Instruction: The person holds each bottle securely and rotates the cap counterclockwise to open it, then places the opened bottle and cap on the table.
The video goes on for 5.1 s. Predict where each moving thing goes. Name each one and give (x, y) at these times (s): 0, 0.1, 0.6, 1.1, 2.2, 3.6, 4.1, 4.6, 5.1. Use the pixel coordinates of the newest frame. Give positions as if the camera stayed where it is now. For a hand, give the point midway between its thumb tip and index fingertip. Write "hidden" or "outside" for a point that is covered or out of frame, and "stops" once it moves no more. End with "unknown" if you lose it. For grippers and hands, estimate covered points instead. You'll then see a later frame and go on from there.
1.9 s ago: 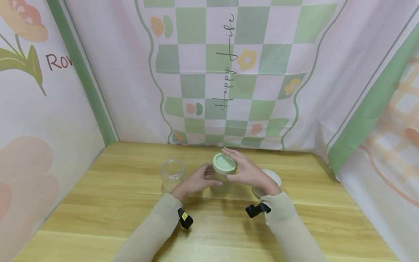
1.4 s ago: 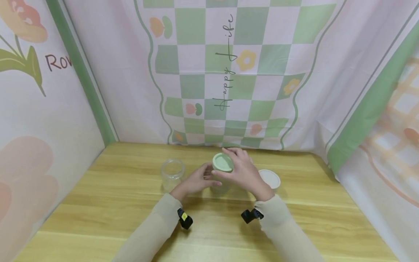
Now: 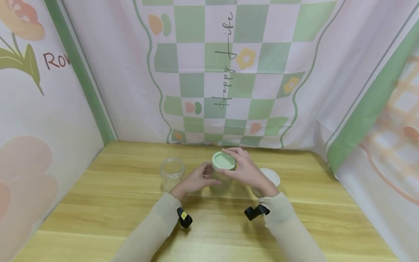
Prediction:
light green jar lid: (224, 161) (224, 161) (224, 161) (224, 160) (225, 158) (236, 169) (234, 185) (231, 200) (225, 209)
right hand: (229, 160) (230, 159) (230, 159) (228, 159) (229, 157) (240, 167) (239, 181) (238, 198) (233, 207)

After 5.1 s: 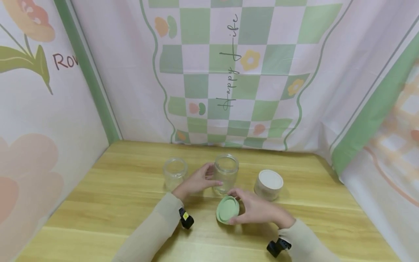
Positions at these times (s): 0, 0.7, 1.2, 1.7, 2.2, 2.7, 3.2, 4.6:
right hand: (236, 208) (233, 216) (233, 216) (233, 211) (243, 192) (260, 181) (273, 178) (278, 175)

